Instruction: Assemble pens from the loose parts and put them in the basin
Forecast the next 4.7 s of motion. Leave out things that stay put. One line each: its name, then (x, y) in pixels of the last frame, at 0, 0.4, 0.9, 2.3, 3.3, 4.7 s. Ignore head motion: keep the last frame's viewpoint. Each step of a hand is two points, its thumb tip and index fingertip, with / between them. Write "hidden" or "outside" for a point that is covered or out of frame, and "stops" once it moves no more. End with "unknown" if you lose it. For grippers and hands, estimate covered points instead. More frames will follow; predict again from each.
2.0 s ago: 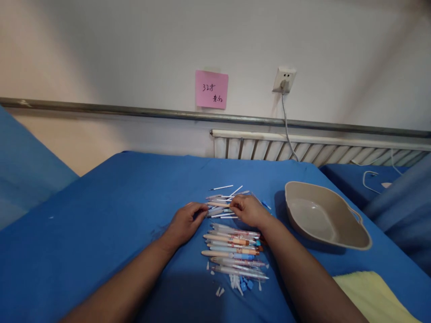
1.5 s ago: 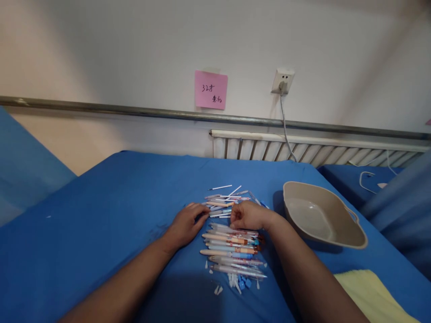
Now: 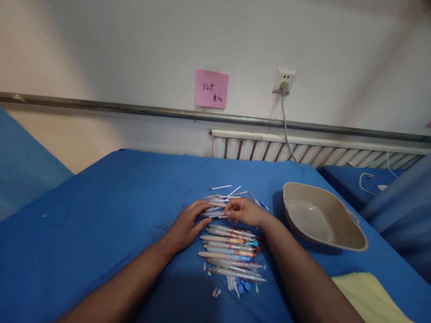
pale gray pen: (217, 209) (216, 209) (217, 209) (216, 208) (200, 209) hidden
pale blue patterned pen: (226, 228) (226, 228) (226, 228) (226, 228) (226, 228) (217, 213)
left hand: (210, 218)/(214, 209) (210, 220)/(214, 206) (206, 213)/(213, 211) (210, 219)/(213, 213) (216, 234)/(221, 229) (209, 217)/(213, 208)
right hand: (225, 215)/(227, 215) (224, 216)/(226, 215) (224, 216)/(227, 214) (225, 213)/(227, 213) (229, 204)/(231, 205) (223, 216)/(225, 215)

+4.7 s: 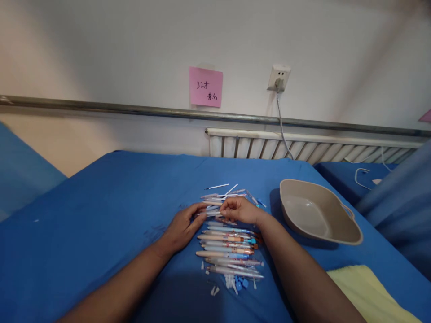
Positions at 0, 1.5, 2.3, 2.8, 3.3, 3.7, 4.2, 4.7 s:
pale blue patterned pen: (213, 213) (193, 209) (199, 211) hidden hidden hidden hidden hidden
left hand: (205, 217)/(210, 207) (187, 200)/(188, 197) (202, 213)/(202, 208) (197, 197)/(196, 193) (209, 182)/(208, 178) (206, 207)/(207, 204) (207, 233)/(212, 229) (206, 232)/(210, 232)
right hand: (220, 216)/(222, 214) (229, 208)/(233, 208) (228, 213)/(229, 211) (229, 201)/(230, 203) (228, 198)/(227, 200) (234, 217)/(234, 221) (239, 228)/(237, 230) (234, 234)/(236, 233)

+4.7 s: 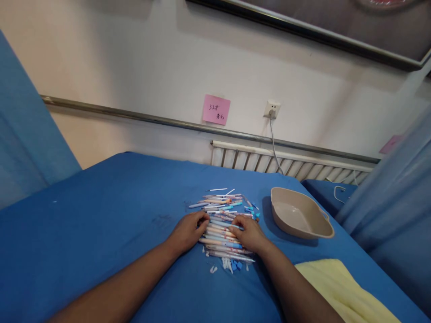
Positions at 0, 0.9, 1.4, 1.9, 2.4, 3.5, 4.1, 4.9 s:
white patterned pen: (221, 221) (221, 218) (221, 216) (220, 216) (212, 213) (208, 205) (199, 206) (199, 206)
left hand: (209, 222)/(211, 224) (212, 221)/(217, 219) (213, 222)/(216, 210) (212, 223)/(215, 215) (207, 215)/(209, 207) (202, 214)/(206, 208) (210, 221)/(212, 223) (211, 221)/(213, 217)
right hand: (231, 227)/(232, 228) (229, 224)/(227, 225) (229, 224)/(227, 225) (229, 223)/(227, 225) (239, 213)/(238, 214) (237, 219)/(234, 217) (232, 228)/(231, 225) (232, 222)/(230, 224)

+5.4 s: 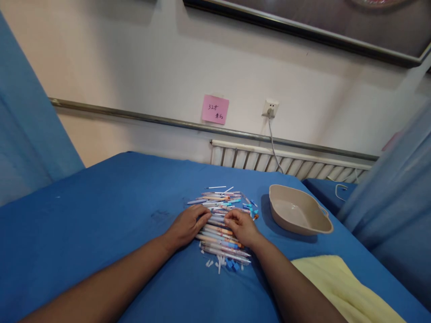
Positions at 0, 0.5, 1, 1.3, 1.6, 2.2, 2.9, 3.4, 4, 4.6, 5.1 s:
pale blue pen: (218, 215) (217, 216) (216, 215) (205, 212) (198, 204) hidden hidden hidden hidden hidden hidden
beige pen: hidden hidden hidden (215, 226) (215, 226) (215, 226) (215, 226) (217, 214) (217, 215) (217, 214) (214, 213)
left hand: (211, 218)/(212, 217) (211, 221)/(215, 209) (208, 217)/(212, 211) (201, 205)/(204, 197) (194, 197)/(194, 191) (204, 209)/(206, 202) (208, 220)/(210, 219) (209, 216)/(212, 213) (210, 216)/(212, 204) (207, 212)/(211, 209) (205, 207)/(206, 209)
right hand: (226, 221)/(224, 221) (225, 222)/(223, 221) (227, 220)/(226, 221) (232, 216)/(232, 217) (233, 216)/(231, 216) (229, 221)/(227, 221) (229, 225)/(229, 224) (228, 218)/(226, 216) (227, 219)/(224, 218) (229, 217)/(224, 217) (231, 216)/(228, 216)

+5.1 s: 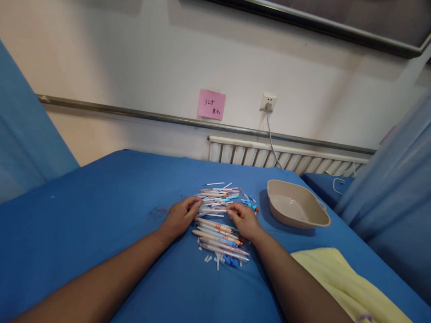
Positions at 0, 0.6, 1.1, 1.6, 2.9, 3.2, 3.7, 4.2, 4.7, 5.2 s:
beige pen: (211, 210) (199, 201) (194, 198) (194, 200) hidden hidden hidden hidden hidden hidden
light blue pen: (215, 223) (215, 223) (215, 223) (214, 222) (215, 214) (214, 214) (214, 214) (197, 205) (187, 194) hidden
left hand: (202, 203)/(204, 206) (192, 195)/(192, 193) (187, 192)/(188, 191) (204, 212)/(207, 208) (209, 216)/(211, 204) (208, 214)/(209, 201) (205, 210)/(209, 204) (190, 195)/(191, 193) (177, 187)/(179, 187) (204, 213)/(205, 205)
right hand: (228, 212)/(225, 212) (236, 208)/(233, 208) (233, 211)/(231, 207) (226, 225)/(220, 223) (227, 218)/(224, 217) (226, 218)/(224, 218) (227, 217)/(225, 216) (232, 214)/(229, 213) (235, 208)/(230, 209) (226, 222)/(223, 218)

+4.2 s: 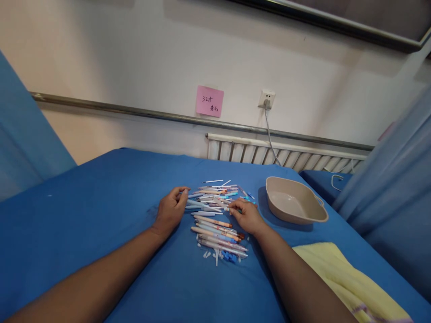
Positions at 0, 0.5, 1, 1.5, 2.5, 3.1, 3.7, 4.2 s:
light blue pen: (195, 203) (185, 191) hidden hidden hidden hidden hidden hidden
peach pen with orange end: (213, 221) (213, 221) (213, 221) (213, 219) (212, 211) (214, 209) (202, 203) (191, 193)
left hand: (188, 192)/(189, 190) (175, 185)/(177, 184) (202, 210)/(204, 202) (202, 210)/(206, 206) (207, 213)/(210, 200) (206, 209)/(208, 198) (195, 195)/(197, 193) (181, 188)/(181, 186)
right hand: (231, 210)/(228, 210) (233, 205)/(229, 206) (224, 219)/(222, 215) (223, 221)/(218, 218) (223, 212)/(222, 213) (225, 210)/(223, 211) (234, 203)/(233, 205) (234, 206)/(232, 205)

